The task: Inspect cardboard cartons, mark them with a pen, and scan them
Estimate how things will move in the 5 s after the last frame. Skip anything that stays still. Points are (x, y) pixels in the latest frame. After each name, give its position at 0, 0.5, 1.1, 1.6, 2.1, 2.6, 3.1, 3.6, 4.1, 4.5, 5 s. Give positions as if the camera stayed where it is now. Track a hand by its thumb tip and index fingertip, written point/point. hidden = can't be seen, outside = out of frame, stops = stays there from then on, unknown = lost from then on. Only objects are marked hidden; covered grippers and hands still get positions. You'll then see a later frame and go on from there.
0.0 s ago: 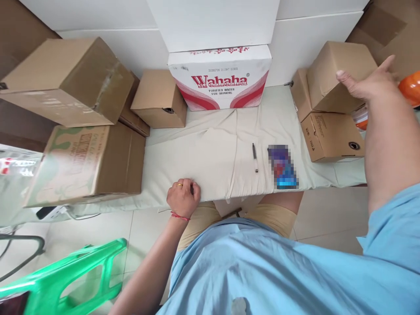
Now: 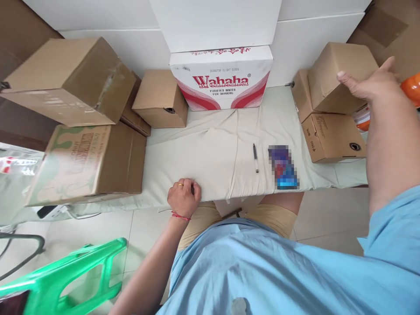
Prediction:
plain tan cardboard carton: (341, 77) (343, 74) (253, 138) (196, 173) (207, 173) (195, 174) (186, 178) (180, 175) (203, 169) (203, 173) (170, 189)
left hand: (193, 183)/(193, 186) (193, 182)/(194, 186) (190, 184)/(193, 185) (180, 198)/(178, 185) (195, 217)/(193, 198) (180, 194)/(187, 187) (163, 192)/(176, 191) (144, 202)/(164, 202) (183, 210)/(180, 187) (193, 230)/(182, 200) (153, 219)/(143, 192)
right hand: (378, 77)/(362, 104) (341, 72)/(367, 79) (264, 166)/(276, 120) (250, 186)/(251, 164) (268, 171)/(265, 161) (254, 196)/(249, 169) (221, 218)/(190, 212) (232, 203)/(215, 185) (251, 171)/(252, 159) (250, 173)/(257, 154) (243, 194)/(239, 176)

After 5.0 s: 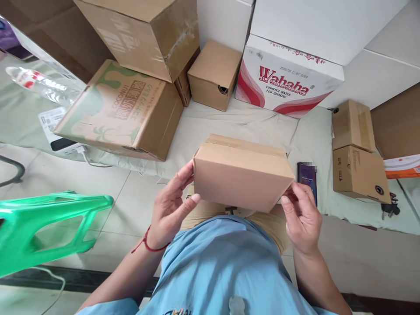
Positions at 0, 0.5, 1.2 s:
plain tan cardboard carton: (242, 173) (233, 170) (254, 171)
left hand: (198, 195)/(192, 164) (203, 177)/(189, 155) (222, 191)/(216, 183)
right hand: (283, 200)/(289, 182) (275, 179)/(266, 173) (280, 199)/(283, 185)

